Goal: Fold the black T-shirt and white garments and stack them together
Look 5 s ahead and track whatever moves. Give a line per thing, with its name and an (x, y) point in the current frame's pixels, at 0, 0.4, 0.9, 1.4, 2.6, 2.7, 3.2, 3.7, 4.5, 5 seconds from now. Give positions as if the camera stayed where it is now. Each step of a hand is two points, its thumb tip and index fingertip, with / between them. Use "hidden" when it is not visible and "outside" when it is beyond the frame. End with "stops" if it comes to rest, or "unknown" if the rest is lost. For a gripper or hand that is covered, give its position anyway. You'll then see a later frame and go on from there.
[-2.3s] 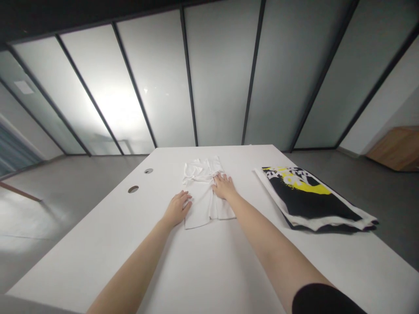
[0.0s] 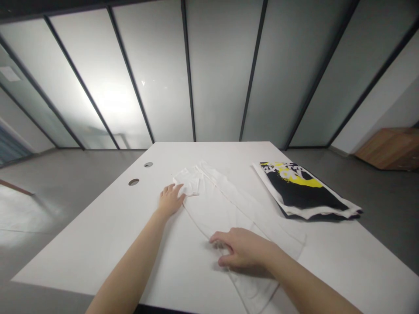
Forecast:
white T-shirt: (229, 218) (227, 219) (210, 194) (209, 188) (200, 195) stops
left hand: (182, 194)/(182, 187) (177, 198)/(174, 191) (169, 195)/(161, 193) (175, 199)/(179, 197) (177, 193)/(174, 184) (175, 192)/(171, 184) (173, 192)/(169, 185) (172, 193)/(171, 187) (174, 203)/(171, 200) (172, 218)/(168, 201)
right hand: (223, 266)/(214, 249) (224, 262)/(214, 254) (243, 223)/(227, 208) (244, 206)/(245, 196) (227, 189)/(227, 182) (226, 188)/(227, 181) (250, 196)/(251, 193) (252, 193)/(251, 193) (256, 195)/(251, 189) (234, 208)/(233, 194)

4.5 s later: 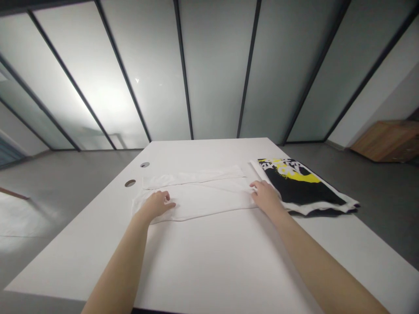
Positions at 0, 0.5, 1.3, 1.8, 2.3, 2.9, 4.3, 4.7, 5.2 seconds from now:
white T-shirt: (198, 194) (197, 195) (202, 199) (201, 188) (205, 196) (206, 195) (208, 191) (206, 199) (205, 197)
left hand: (172, 203)/(169, 200) (170, 219)/(166, 202) (178, 195)/(169, 187) (179, 185)/(174, 178) (171, 192)/(172, 190) (152, 214)/(160, 208) (160, 202)/(158, 204) (152, 202)/(148, 207) (157, 194)/(155, 195)
right hand: (254, 192)/(249, 187) (233, 207)/(232, 192) (227, 188)/(227, 178) (222, 182)/(225, 173) (239, 194)/(236, 187) (253, 219)/(248, 213) (257, 206)/(254, 205) (258, 202)/(256, 204) (258, 197)/(255, 196)

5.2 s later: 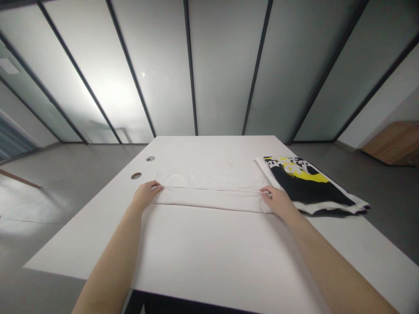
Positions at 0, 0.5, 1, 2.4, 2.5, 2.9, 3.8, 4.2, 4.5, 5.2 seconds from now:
white T-shirt: (209, 192) (211, 191) (211, 192) (211, 193) (210, 192) (209, 192) (207, 193) (209, 202) stops
left hand: (162, 187)/(160, 188) (157, 188)/(157, 188) (188, 193)/(188, 183) (164, 184)/(157, 179) (170, 184)/(163, 178) (175, 188)/(170, 182) (183, 189)/(178, 180) (184, 181)/(183, 176) (198, 181)/(189, 177) (209, 177)/(205, 168)
right hand: (263, 194)/(260, 193) (264, 190)/(260, 186) (237, 202)/(236, 191) (246, 196)/(242, 190) (246, 196)/(241, 189) (246, 196)/(243, 189) (244, 200)/(241, 198) (243, 216)/(241, 213) (234, 219)/(229, 215) (236, 266)/(224, 253)

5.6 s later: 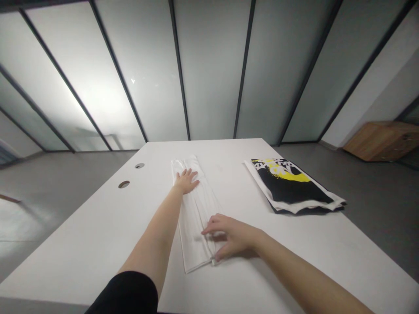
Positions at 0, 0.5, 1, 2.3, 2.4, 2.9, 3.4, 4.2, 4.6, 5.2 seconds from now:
white T-shirt: (197, 209) (196, 208) (198, 201) (200, 199) (200, 199) (201, 199) (201, 193) (205, 211) (210, 222) (213, 234)
left hand: (198, 181)/(196, 173) (203, 186)/(195, 181) (202, 179)/(195, 173) (199, 175)/(197, 173) (199, 175)/(197, 172) (199, 174)/(196, 169) (209, 210)/(207, 210) (202, 216)/(201, 202) (208, 218)/(206, 210) (208, 219)/(208, 212)
right hand: (216, 263)/(203, 237) (212, 267)/(199, 240) (211, 258)/(199, 243) (206, 237)/(203, 237) (206, 237)/(204, 238) (206, 239)/(203, 241) (211, 220)/(215, 217) (215, 219)/(207, 212) (215, 220)/(215, 225) (216, 217)/(212, 218)

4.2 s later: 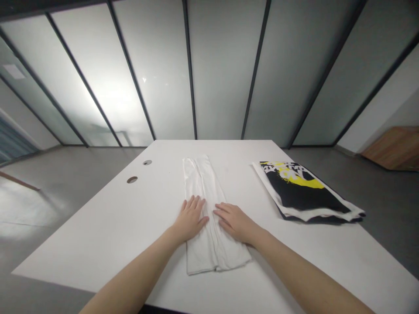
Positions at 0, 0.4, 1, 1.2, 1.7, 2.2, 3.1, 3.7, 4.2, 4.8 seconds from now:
white T-shirt: (209, 211) (215, 223) (217, 235) (217, 238) (217, 248) (218, 260) (217, 259) (217, 260) (216, 255) (214, 184)
left hand: (207, 216)/(206, 202) (213, 219)/(211, 210) (213, 219)/(213, 212) (210, 216)/(212, 208) (206, 214)/(209, 209) (200, 209)/(202, 203) (205, 209)/(203, 209) (201, 201)/(209, 208) (199, 193)/(208, 200) (186, 133)/(194, 138)
right hand: (219, 221)/(212, 212) (220, 221)/(220, 226) (221, 218)/(216, 218) (224, 212)/(218, 209) (226, 210)/(220, 208) (231, 205)/(227, 204) (233, 209)/(235, 213) (234, 205)/(234, 212) (231, 196)/(225, 204) (230, 133)/(222, 139)

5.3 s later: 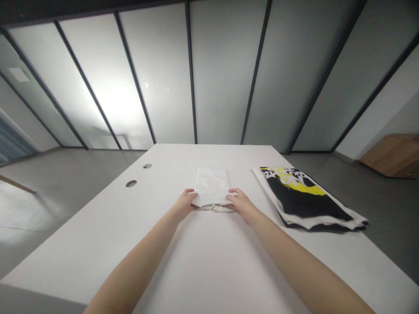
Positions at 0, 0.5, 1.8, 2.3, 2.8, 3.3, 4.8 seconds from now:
white T-shirt: (213, 189) (215, 190) (215, 191) (216, 200) (215, 200) (216, 201) (221, 236)
left hand: (201, 193)/(195, 190) (202, 199)/(195, 189) (209, 209)/(208, 202) (206, 205)/(209, 198) (210, 205)/(208, 189) (212, 208)/(211, 196) (212, 210)/(213, 202)
right hand: (225, 196)/(229, 190) (233, 199)/(230, 197) (226, 201)/(223, 198) (222, 202)/(219, 200) (217, 204)/(216, 192) (219, 205)/(218, 193) (223, 205)/(223, 195)

